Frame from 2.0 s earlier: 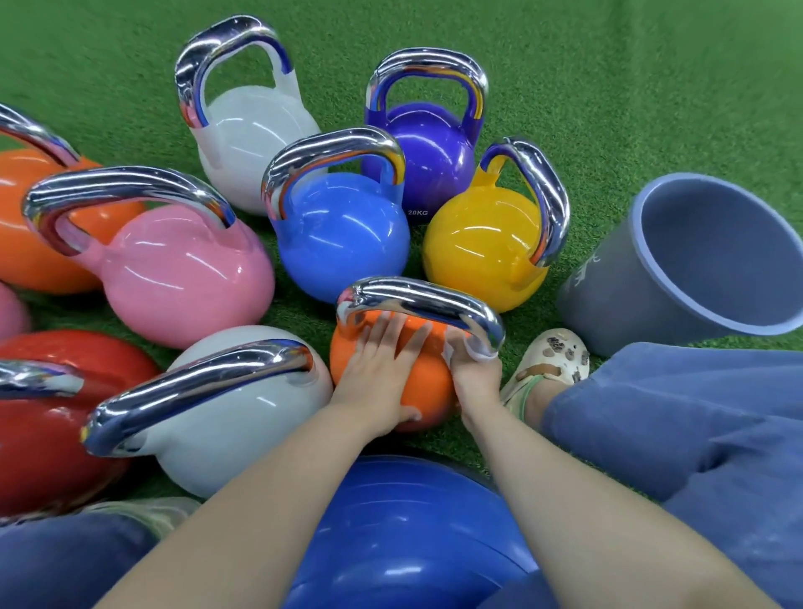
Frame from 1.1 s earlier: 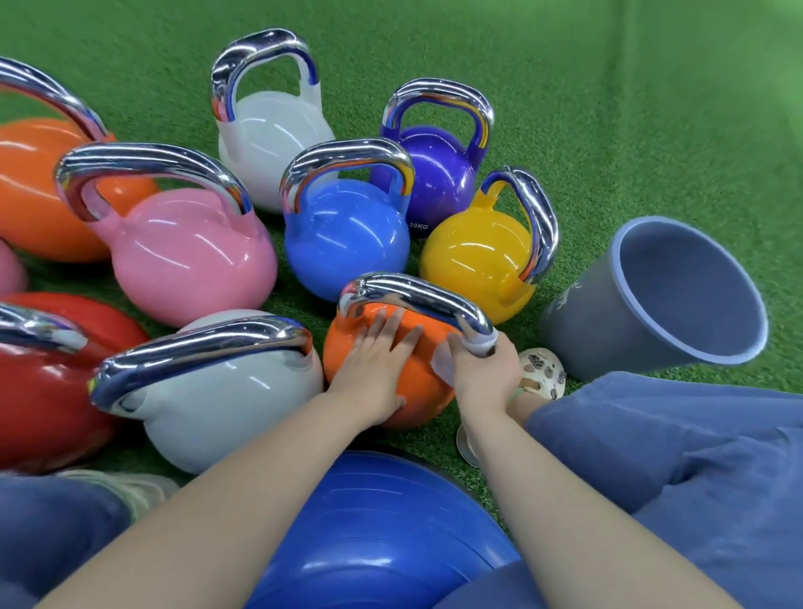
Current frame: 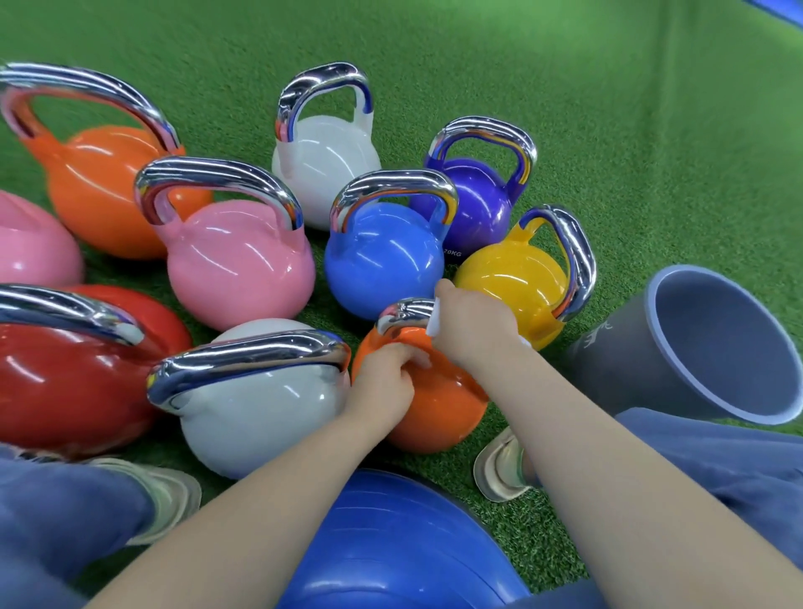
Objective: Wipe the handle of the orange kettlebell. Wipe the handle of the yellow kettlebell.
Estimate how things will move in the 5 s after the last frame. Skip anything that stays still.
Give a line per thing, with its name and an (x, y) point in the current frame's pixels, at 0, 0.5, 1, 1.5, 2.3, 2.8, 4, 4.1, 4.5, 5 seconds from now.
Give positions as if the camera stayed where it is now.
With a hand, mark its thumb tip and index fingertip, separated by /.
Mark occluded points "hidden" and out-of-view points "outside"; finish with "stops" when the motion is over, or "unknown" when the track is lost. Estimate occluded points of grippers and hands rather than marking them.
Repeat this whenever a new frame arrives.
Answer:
white wet wipe: (437, 319) (413, 317) (467, 331) (398, 315) (454, 268) (551, 239) (589, 257) (591, 254) (597, 254) (570, 260)
left hand: (394, 372)/(430, 361) (385, 277)/(399, 246) (448, 329)/(450, 315) (385, 343)/(381, 328) (433, 287)/(423, 280) (532, 252)/(552, 163) (575, 262)/(518, 220) (586, 244)/(524, 220) (567, 260)/(561, 239) (582, 306)/(576, 280)
right hand: (444, 307)/(442, 289) (396, 353)/(407, 311) (454, 285)/(447, 279) (455, 288)/(450, 301) (484, 239)/(473, 266) (584, 195)/(586, 199) (619, 268)/(611, 266) (624, 260)/(609, 266) (623, 237)/(621, 240) (592, 247)/(594, 253)

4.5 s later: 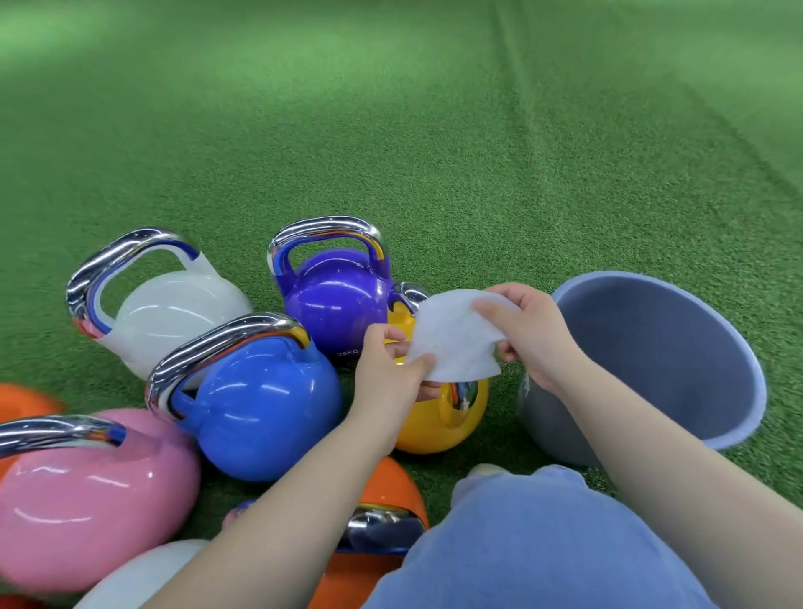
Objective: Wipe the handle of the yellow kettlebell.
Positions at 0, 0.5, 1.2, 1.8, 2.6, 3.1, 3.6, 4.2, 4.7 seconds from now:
white wet wipe: (457, 334) (436, 346) (430, 342) (420, 302) (417, 313) (442, 345) (434, 336) (461, 401) (467, 418)
left hand: (426, 355)/(408, 337) (463, 405)/(453, 364) (406, 382)/(400, 339) (448, 338)/(455, 317) (401, 345)/(408, 339) (399, 355)/(402, 345) (413, 368)/(416, 355) (433, 410)/(444, 400) (454, 442)/(458, 438)
right hand: (478, 301)/(476, 306) (453, 323)/(463, 322) (395, 323)/(409, 331) (425, 279)/(457, 252) (416, 322)/(426, 326) (435, 362)/(440, 361) (424, 340)/(439, 345) (424, 399)/(454, 363) (439, 417)/(466, 334)

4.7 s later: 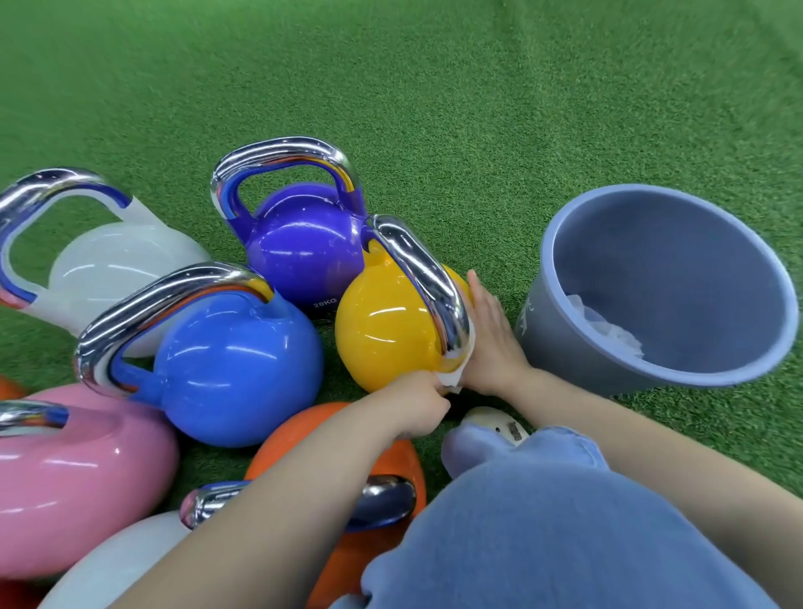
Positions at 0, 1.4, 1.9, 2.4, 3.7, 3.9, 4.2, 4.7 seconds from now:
white wet wipe: (459, 365) (461, 353) (465, 344) (464, 346) (464, 339) (463, 339) (460, 340) (457, 347)
right hand: (428, 365)/(455, 272) (427, 372)/(474, 328) (460, 389)/(445, 358) (441, 371)/(443, 346) (418, 346)/(439, 333) (422, 366)/(440, 336) (452, 372)/(453, 337) (453, 370)/(453, 349)

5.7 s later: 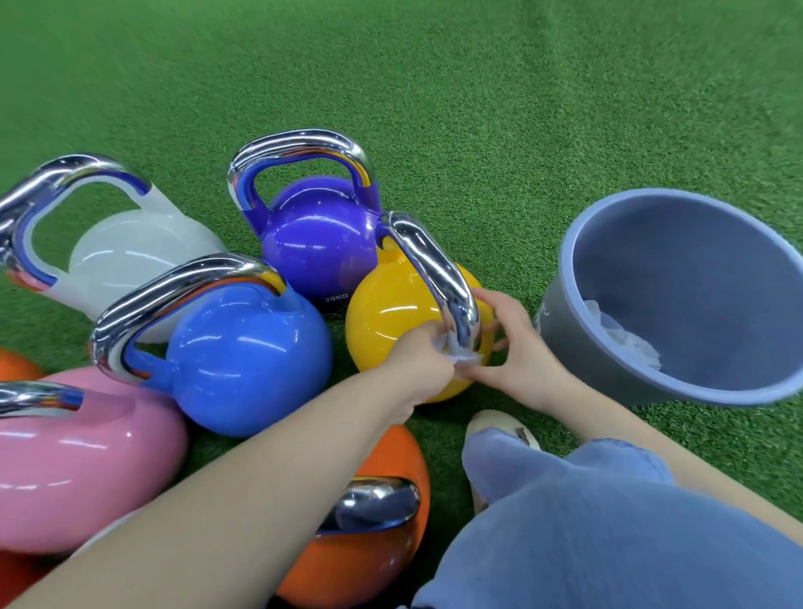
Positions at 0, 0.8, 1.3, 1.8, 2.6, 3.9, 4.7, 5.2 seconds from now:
white wet wipe: (462, 355) (464, 340) (470, 297) (483, 296) (458, 325) (408, 255) (405, 254) (422, 277)
left hand: (462, 367)/(473, 327) (437, 360)/(453, 347) (433, 331)/(462, 296) (439, 346)/(447, 286) (415, 338)/(414, 286) (383, 317)/(383, 272) (358, 275)/(364, 218) (377, 288)/(393, 226)
right hand: (454, 371)/(466, 291) (486, 338)/(481, 360) (470, 271)/(479, 300) (494, 268)/(480, 283) (440, 346)/(448, 312) (386, 271)/(425, 211) (387, 215)/(423, 226) (417, 257)/(442, 236)

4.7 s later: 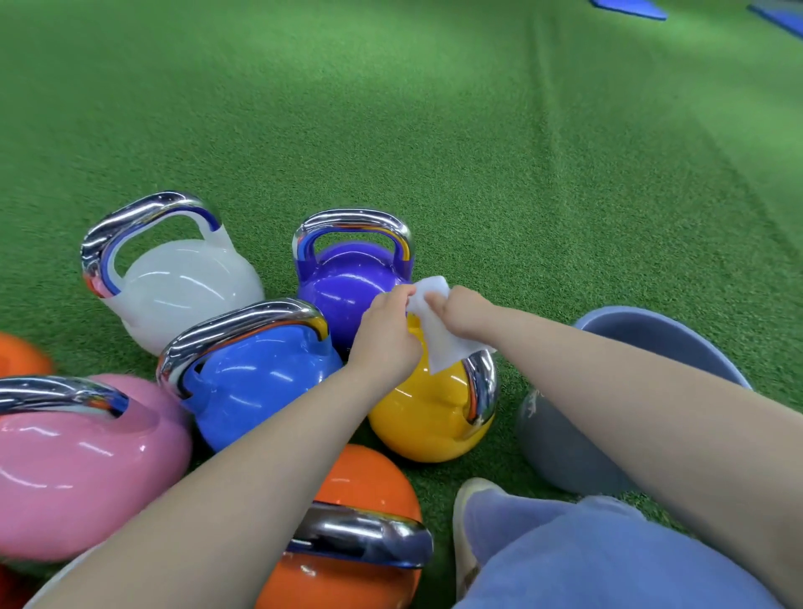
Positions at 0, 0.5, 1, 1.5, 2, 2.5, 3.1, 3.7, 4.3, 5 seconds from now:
white wet wipe: (439, 325) (455, 348) (460, 337) (461, 334) (476, 364) (466, 333) (452, 310) (454, 316) (456, 335) (456, 338)
left hand: (402, 336)/(412, 291) (417, 351)/(438, 303) (422, 359)/(439, 314) (484, 355)/(476, 355) (501, 345)/(497, 350) (480, 343)/(453, 337) (472, 313)/(447, 316) (461, 294)/(449, 298) (455, 316)/(461, 312) (446, 350)/(440, 347)
right hand: (429, 291)/(453, 304) (454, 331)/(474, 317) (439, 349)/(440, 351) (453, 362)/(461, 341) (509, 393)/(498, 342) (526, 367)/(525, 336) (450, 389)/(475, 367) (451, 366)/(468, 330) (456, 345)/(467, 319) (470, 342)/(441, 312)

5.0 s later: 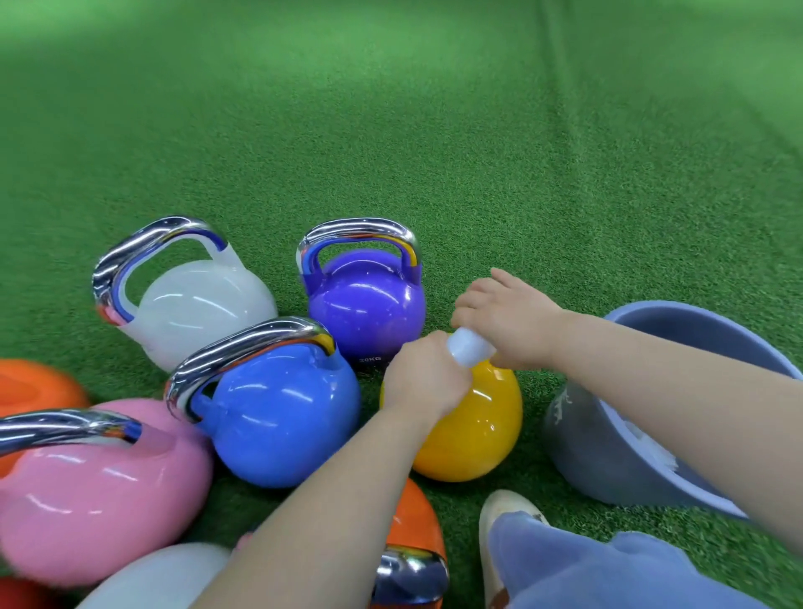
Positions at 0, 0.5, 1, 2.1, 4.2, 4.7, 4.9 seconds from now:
white wet wipe: (467, 347) (457, 354) (443, 341) (402, 390) (390, 414) (394, 361) (421, 372)
left hand: (456, 360)/(450, 357) (448, 357)/(448, 334) (434, 348)/(443, 327) (415, 405)/(409, 378) (404, 388)/(405, 377) (380, 398)/(393, 373) (381, 408)/(388, 380)
right hand: (483, 349)/(450, 319) (471, 343)/(452, 331) (457, 339)/(449, 337) (422, 360)/(423, 353) (392, 390)/(390, 366) unknown

